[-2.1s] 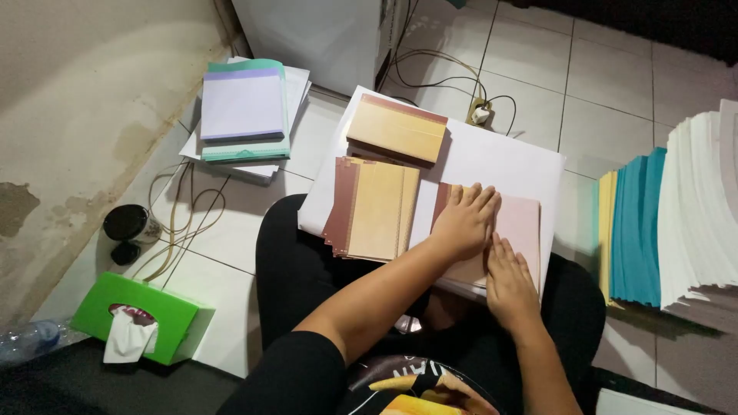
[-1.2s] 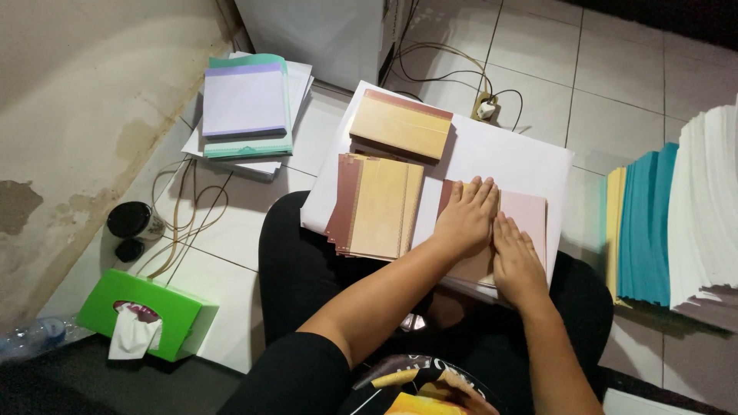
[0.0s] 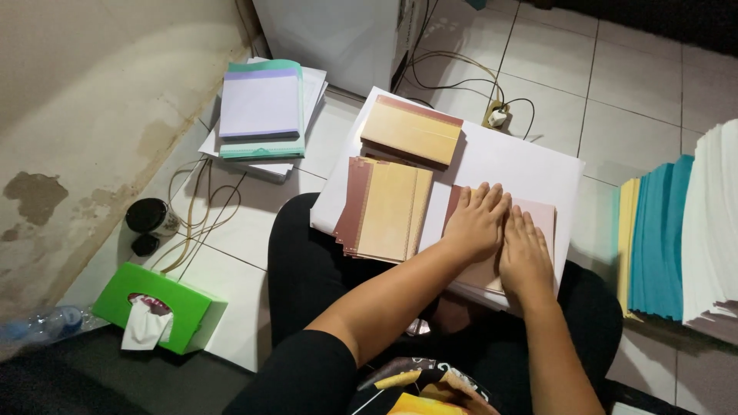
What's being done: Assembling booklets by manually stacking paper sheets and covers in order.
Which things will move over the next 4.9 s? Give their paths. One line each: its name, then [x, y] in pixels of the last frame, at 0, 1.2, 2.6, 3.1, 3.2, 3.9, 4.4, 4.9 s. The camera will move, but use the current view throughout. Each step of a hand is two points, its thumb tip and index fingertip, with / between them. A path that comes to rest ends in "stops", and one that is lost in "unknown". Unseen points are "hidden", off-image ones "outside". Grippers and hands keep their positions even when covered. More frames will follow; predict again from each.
tan and pink cover sheet: [476, 239] [476, 243] [399, 211] stops
tan and pink cover sheet: [540, 219] [540, 219] [540, 219] [540, 219] [485, 240] [487, 224] [478, 217] [472, 221]
left hand: [498, 222]/[508, 196] [484, 312]/[504, 254] [504, 259]/[513, 227] [507, 262]/[511, 223] [506, 262]/[510, 223] [504, 261]/[507, 223] stops
right hand: [508, 243]/[508, 213] [515, 236]/[519, 208] [515, 239]/[523, 218] [533, 251]/[558, 240] [532, 249]/[557, 240] [530, 253]/[555, 234] [544, 255]/[558, 224] [544, 257]/[562, 229]

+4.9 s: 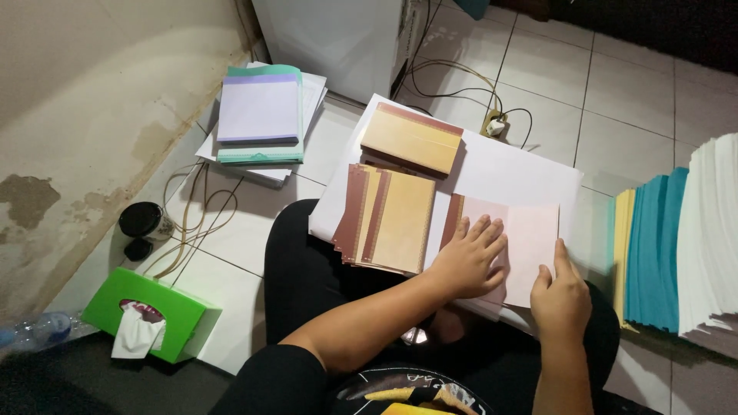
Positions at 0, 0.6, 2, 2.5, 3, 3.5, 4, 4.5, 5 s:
tan and pink cover sheet: [504, 251] [495, 245] [482, 250] [480, 246] [479, 248] [478, 248] [470, 248] [395, 218] [387, 216]
left hand: [505, 271]/[504, 236] [489, 271]/[503, 235] [498, 238]/[510, 215] [497, 237]/[509, 211] [504, 237]/[512, 211] [505, 239]/[510, 211] [470, 305]/[492, 270] [409, 257]/[426, 226] [498, 267]/[512, 229]
right hand: [544, 269]/[562, 241] [504, 264]/[504, 247] [510, 271]/[502, 239] [512, 252]/[507, 219] [507, 281]/[508, 250] [512, 260]/[511, 231] stops

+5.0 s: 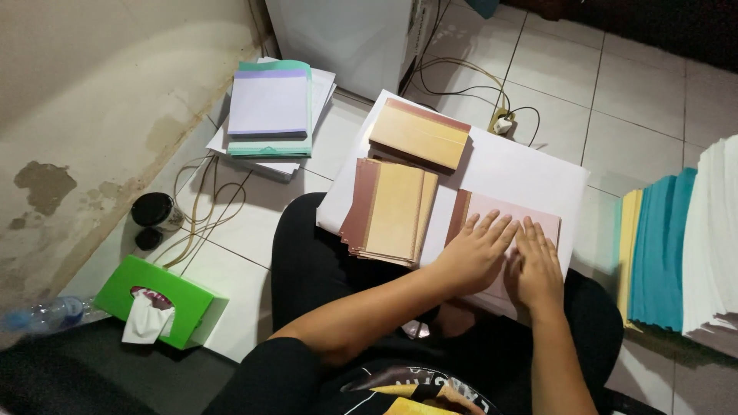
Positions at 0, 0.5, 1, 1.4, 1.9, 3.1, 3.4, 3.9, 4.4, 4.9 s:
tan and pink cover sheet: [502, 244] [502, 244] [502, 244] [509, 250] [509, 249] [479, 242] stops
left hand: [502, 262]/[517, 225] [509, 265]/[514, 228] [509, 267]/[515, 230] [509, 267]/[514, 230] [508, 266]/[513, 231] [500, 251]/[515, 222] [508, 233]/[517, 207] [503, 232]/[513, 204] [501, 233]/[511, 205] [507, 227]/[513, 201]
right hand: [515, 255]/[515, 224] [516, 254]/[531, 230] [540, 261]/[568, 246] [544, 259]/[567, 252] [541, 264]/[563, 246] [514, 276]/[499, 259] [516, 289]/[502, 267] [511, 278]/[506, 242] [513, 237]/[512, 209] [505, 283]/[510, 253]

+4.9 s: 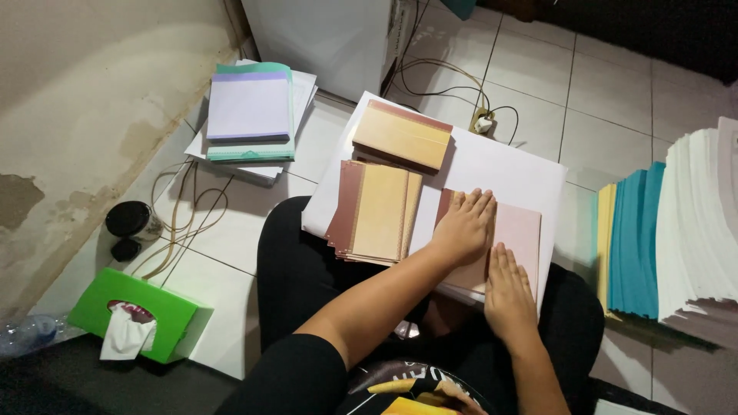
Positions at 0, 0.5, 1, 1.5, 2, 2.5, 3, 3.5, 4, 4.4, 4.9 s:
tan and pink cover sheet: [464, 239] [465, 239] [465, 240] [462, 237] [455, 246] [361, 211] stops
tan and pink cover sheet: [519, 231] [519, 231] [519, 231] [519, 231] [519, 231] [519, 231] [519, 231] [482, 236] [473, 235] [457, 232] [462, 233]
left hand: [490, 224]/[494, 198] [487, 227]/[495, 201] [499, 231]/[502, 203] [496, 301]/[493, 244] [463, 297]/[489, 263] [373, 250]/[393, 230] [447, 316]/[477, 269] [477, 291]/[476, 261] [470, 273]/[476, 242] [473, 254]/[478, 242] [476, 253]/[481, 241]
right hand: [490, 279]/[493, 249] [494, 233]/[496, 206] [489, 277]/[494, 251] [495, 227]/[497, 199] [506, 220]/[520, 202] [471, 218]/[502, 206] [504, 254]/[525, 243] [514, 272]/[523, 251] [497, 269]/[520, 242] [467, 271]/[480, 234] [458, 282]/[474, 236]

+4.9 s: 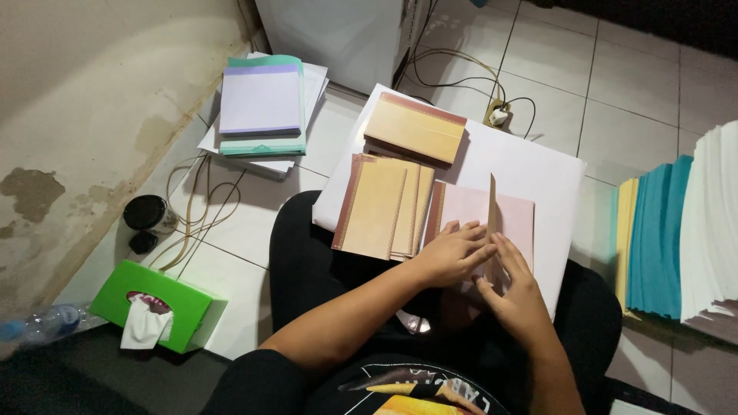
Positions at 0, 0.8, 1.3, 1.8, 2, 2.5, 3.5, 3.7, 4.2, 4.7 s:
tan and pink cover sheet: [483, 233] [485, 233] [487, 231] [460, 236] [460, 235] [458, 233] [461, 236] [460, 236] [459, 235] [475, 230]
left hand: [494, 251]/[499, 238] [495, 249]/[498, 238] [487, 244]/[494, 235] [486, 234]/[495, 209] [490, 228]/[495, 196] [486, 218]/[487, 191] [484, 219]/[492, 194] [482, 218]/[489, 192] [486, 254]/[499, 222] [472, 277]/[490, 259]
right hand: [475, 280]/[493, 233] [501, 259]/[498, 237] [487, 260]/[492, 238] [480, 274]/[478, 244] [482, 272]/[483, 242] [497, 256]/[489, 220] [491, 240]/[489, 211] [492, 240]/[490, 210] [518, 246]/[514, 221] [508, 249]/[501, 231]

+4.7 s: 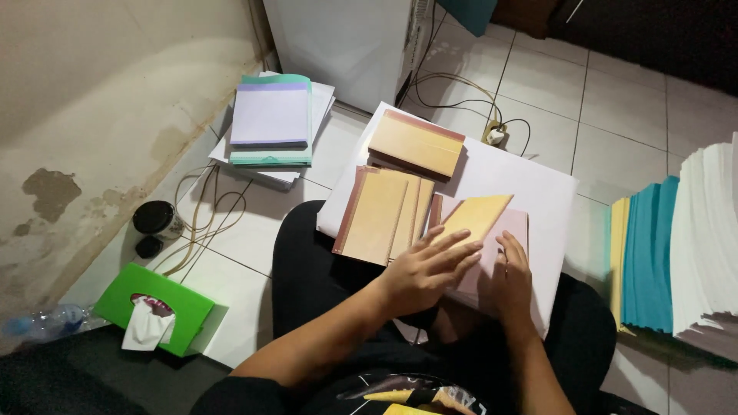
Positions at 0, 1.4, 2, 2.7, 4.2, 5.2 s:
tan and pink cover sheet: [467, 233] [383, 216] stops
tan and pink cover sheet: [505, 231] [505, 231] [476, 231] [476, 236] [455, 240] [453, 241]
left hand: [464, 277]/[481, 260] [486, 305]/[487, 230] [491, 295]/[485, 239] [470, 258]/[482, 243] [477, 230]/[474, 203] [482, 236]/[483, 204]
right hand: [499, 256]/[493, 239] [509, 273]/[537, 253] [521, 265]/[519, 250] [511, 265]/[520, 246] [482, 227]/[477, 200] [482, 285]/[480, 251]

